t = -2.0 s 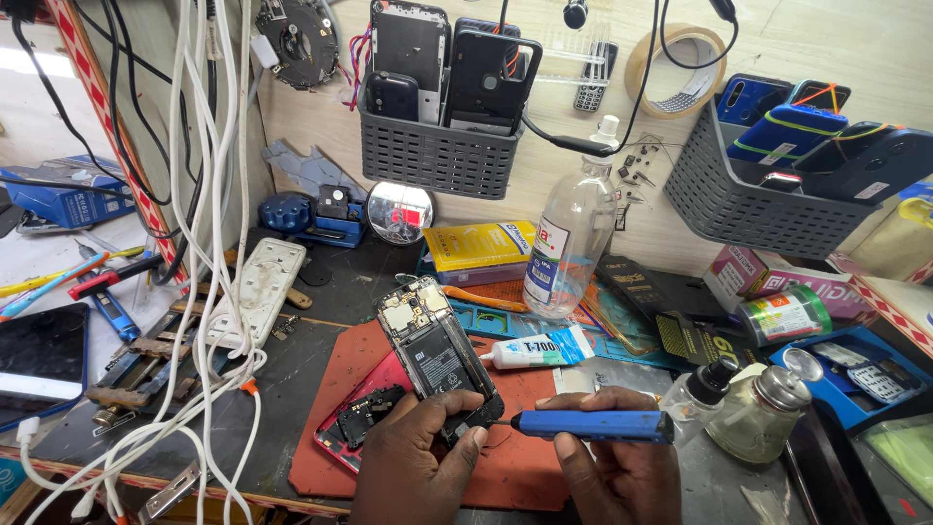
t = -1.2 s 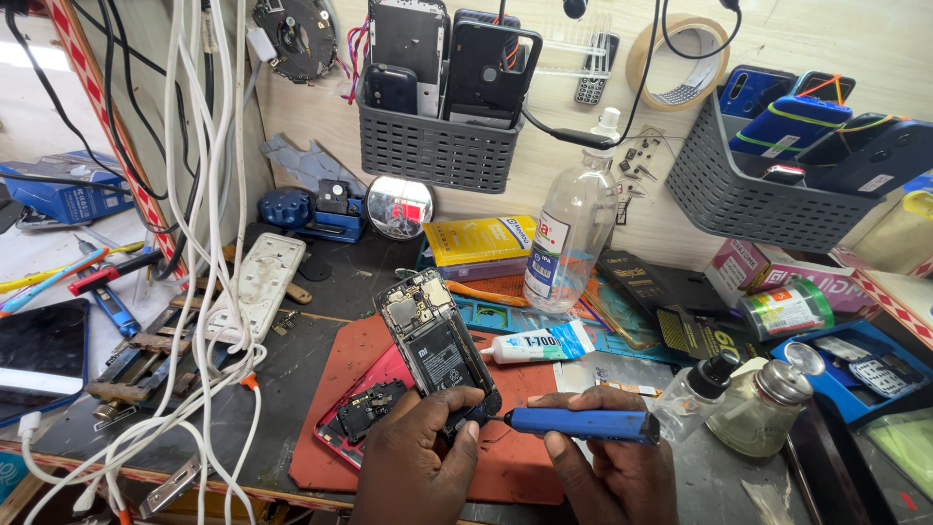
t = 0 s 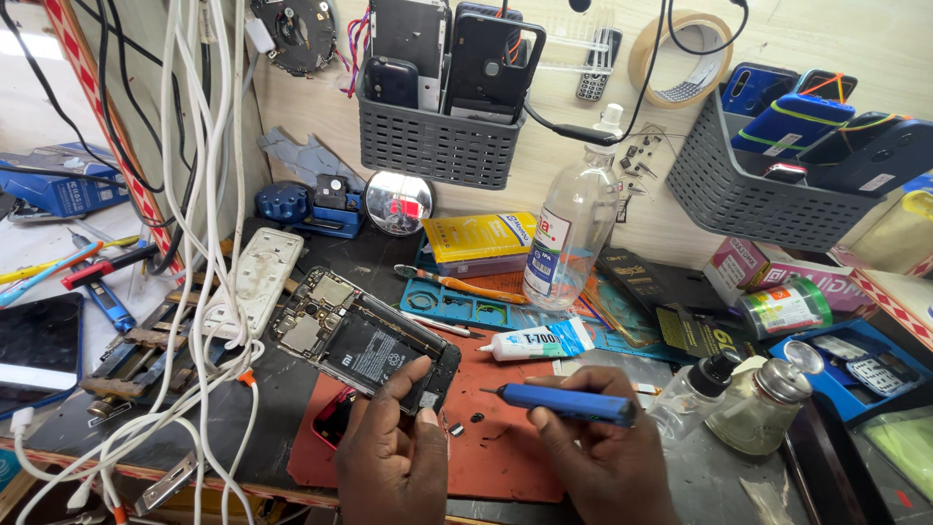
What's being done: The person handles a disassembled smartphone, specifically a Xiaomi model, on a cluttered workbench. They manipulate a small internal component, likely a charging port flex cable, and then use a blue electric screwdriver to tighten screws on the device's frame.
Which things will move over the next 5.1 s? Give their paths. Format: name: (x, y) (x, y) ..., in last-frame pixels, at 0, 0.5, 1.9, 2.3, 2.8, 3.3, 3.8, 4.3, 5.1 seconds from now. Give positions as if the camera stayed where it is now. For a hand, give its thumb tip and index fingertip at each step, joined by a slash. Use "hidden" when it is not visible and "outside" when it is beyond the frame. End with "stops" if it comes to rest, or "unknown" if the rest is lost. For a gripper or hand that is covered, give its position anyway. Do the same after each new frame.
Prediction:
disassembled Xiaomi smartphone: (364, 341) (386, 343) (422, 345) stops
blue electric screwdriver: (564, 403) (579, 399) (595, 409) (596, 407) (603, 407) (606, 413) (598, 414) (590, 418) (588, 418)
left hand: (426, 417)/(416, 362) (444, 420)/(450, 397) (473, 420)/(477, 396) (479, 417)/(476, 399) (484, 427)/(471, 389) (463, 420)/(464, 376) (464, 421)/(466, 380) (462, 418)/(465, 379) (452, 417)/(464, 380)
right hand: (542, 412)/(563, 387) (559, 411)/(580, 385) (580, 424)/(598, 388) (581, 423)/(598, 387) (587, 420)/(606, 384) (581, 419)/(618, 390) (574, 418)/(607, 391) (564, 424)/(595, 399) unknown

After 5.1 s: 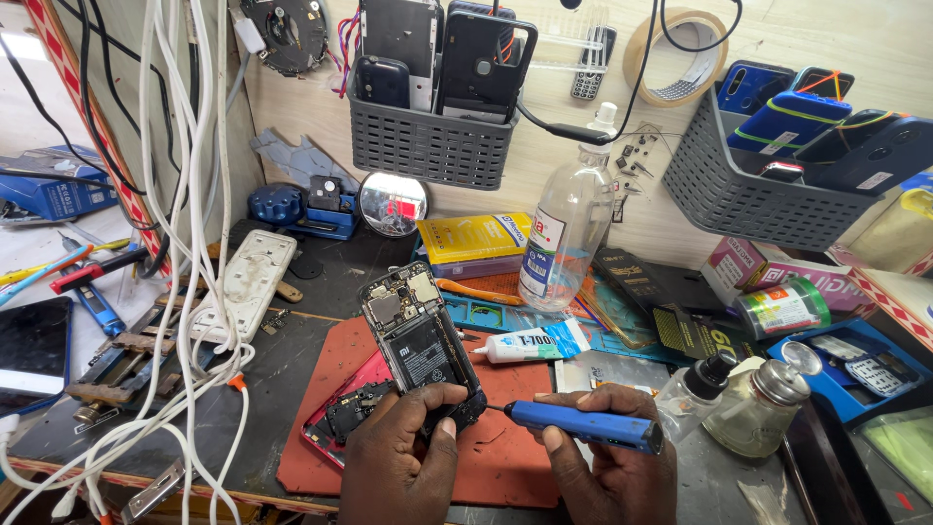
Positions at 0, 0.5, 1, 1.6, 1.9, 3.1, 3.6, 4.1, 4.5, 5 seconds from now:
disassembled Xiaomi smartphone: (420, 346) (420, 346) (332, 357) (357, 351) (376, 356) (396, 362) stops
blue electric screwdriver: (583, 424) (581, 424) (600, 412) (521, 394) (548, 401) (556, 433) (572, 432) (564, 427) (566, 430) (557, 435)
left hand: (444, 423)/(457, 385) (447, 422)/(453, 387) (373, 443)/(380, 385) (390, 428)/(400, 370) (406, 431)/(419, 394) (430, 435)/(431, 418) (428, 437)/(427, 395) (427, 437)/(427, 392) (424, 437)/(426, 396) (429, 435)/(434, 415)

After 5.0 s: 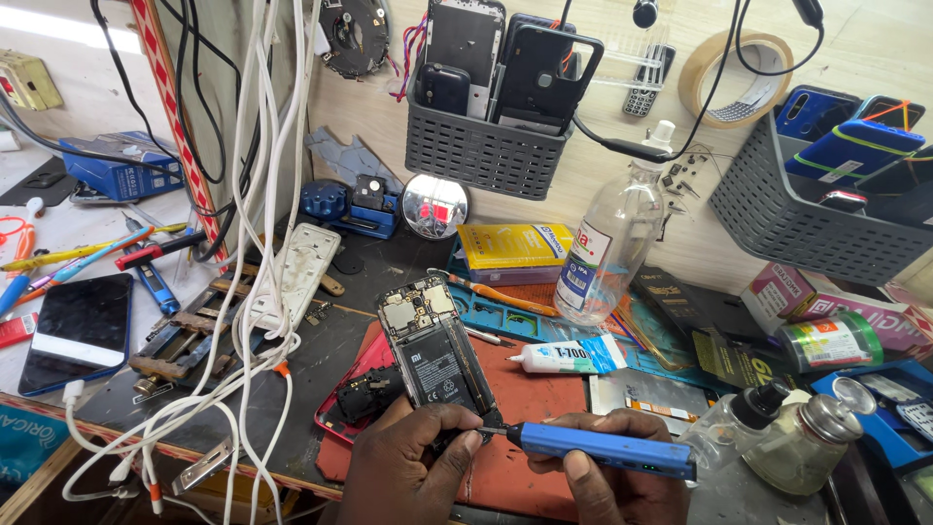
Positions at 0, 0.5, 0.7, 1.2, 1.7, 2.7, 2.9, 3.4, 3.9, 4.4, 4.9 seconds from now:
disassembled Xiaomi smartphone: (436, 362) (436, 363) (436, 363) (437, 361) (436, 358) (443, 360) (443, 361) (442, 362) (444, 363) (411, 360) (282, 309)
blue electric screwdriver: (599, 448) (599, 449) (599, 449) (598, 448) (610, 438) (590, 438) (585, 434) (585, 433) (589, 431) (623, 450) (554, 440)
left hand: (470, 436)/(474, 417) (471, 437)/(470, 420) (472, 436)/(471, 419) (473, 437)/(471, 417) (474, 437)/(466, 398) (453, 446)/(471, 403) (454, 447)/(473, 401) (452, 451)/(471, 405) (453, 445)/(468, 407) (419, 448)/(434, 397) (307, 393)/(318, 347)
right hand: (578, 449)/(596, 423) (577, 449)/(595, 422) (577, 450)/(596, 423) (577, 448)/(592, 424) (588, 436)/(610, 419) (566, 437)/(589, 419) (561, 436)/(583, 414) (561, 433)/(579, 409) (565, 433)/(585, 412) (592, 441)/(621, 424) (535, 447)/(553, 425)

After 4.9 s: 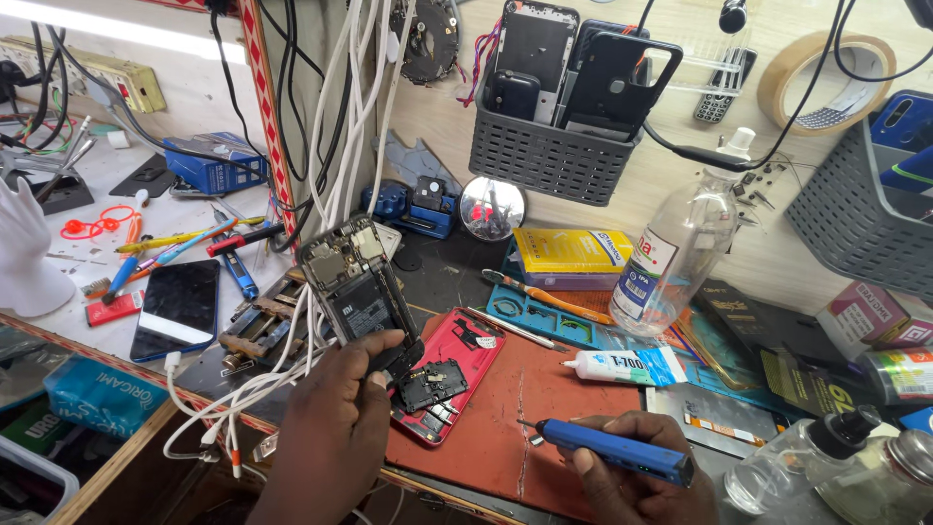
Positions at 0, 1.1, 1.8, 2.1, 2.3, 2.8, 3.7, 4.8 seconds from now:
disassembled Xiaomi smartphone: (362, 299) (421, 332) (414, 330) (443, 389) (486, 419) (423, 343) (448, 349) (473, 352)
blue electric screwdriver: (612, 449) (619, 465) (668, 445) (667, 443) (664, 442) (663, 441) (645, 433) (619, 456)
red phone back cover: (445, 373) (515, 417) (513, 418) (504, 380) stops
black motherboard cover plate: (432, 385) (497, 425) (507, 413) (523, 404) (523, 404) (523, 404) (523, 404) hidden
left hand: (380, 378)/(391, 337) (438, 395)/(455, 357) (431, 397)/(448, 359) (448, 460)/(466, 428) (489, 492)/(504, 466) (439, 418)/(450, 377) (472, 425)/(476, 399) (493, 436)/(494, 416)
right hand: (592, 454)/(611, 434) (589, 470)/(614, 444) (637, 438)/(664, 427) (637, 438)/(645, 436) (637, 438)/(642, 435) (640, 436)/(659, 423) (622, 437)/(634, 415) (602, 459)/(610, 436)

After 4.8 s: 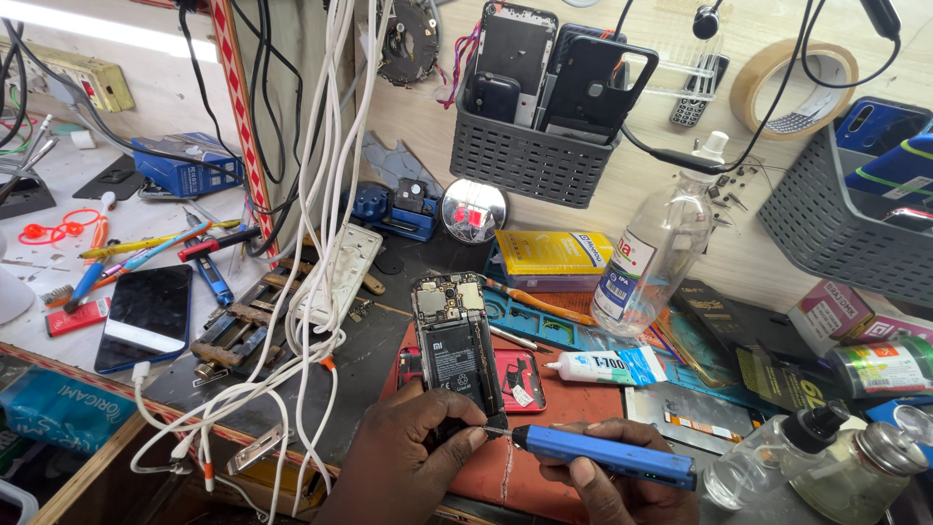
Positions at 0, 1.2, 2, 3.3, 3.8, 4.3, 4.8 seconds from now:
blue electric screwdriver: (602, 454) (598, 467) (602, 469) (614, 468) (593, 470) (576, 476) (574, 481)
left hand: (478, 439)/(479, 419) (462, 454)/(487, 382) (472, 457)/(483, 410) (477, 434)/(481, 409) (469, 443)/(483, 399) (465, 449)/(486, 397) (461, 449)/(484, 396)
right hand: (586, 457)/(593, 434) (571, 468)/(596, 443) (582, 470)/(606, 445) (591, 469)/(616, 444) (566, 470)/(591, 446) (550, 472)/(577, 447) (543, 469)/(569, 448)

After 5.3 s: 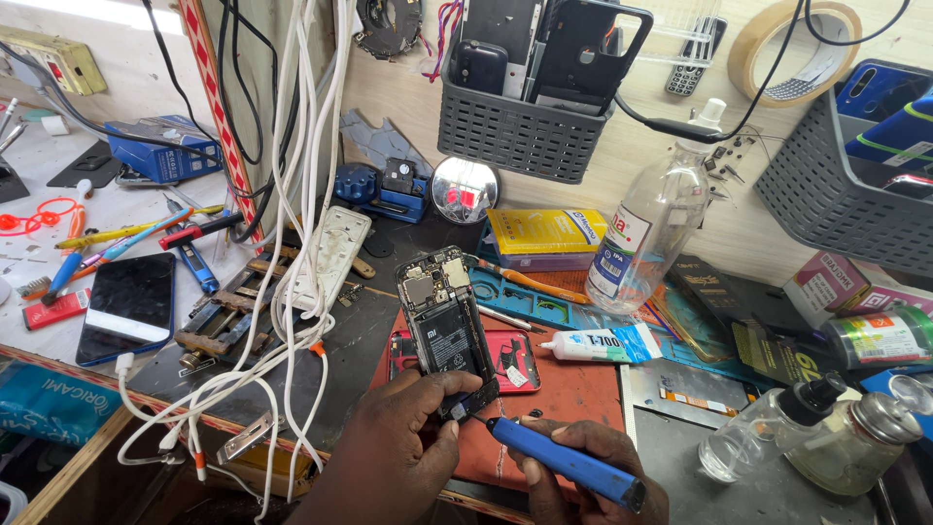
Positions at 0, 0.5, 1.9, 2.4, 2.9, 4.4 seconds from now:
disassembled Xiaomi smartphone: (445, 334) (446, 333) (379, 354) (393, 351) (403, 354) (498, 418)
blue electric screwdriver: (564, 462) (561, 458) (661, 405) (661, 405) (661, 405) hidden
black motherboard cover plate: hidden hidden (446, 364) (459, 365) (463, 370) (505, 372)
left hand: (449, 433)/(474, 378) (448, 434)/(472, 378) (354, 411)/(333, 325) (368, 406)/(353, 325) (378, 410)/(359, 321) (486, 435)/(486, 395)
right hand: (536, 448)/(561, 428) (532, 452)/(559, 426) (465, 381)/(449, 334) (465, 384)/(460, 355) (474, 372)/(464, 364) (514, 356)/(512, 340)

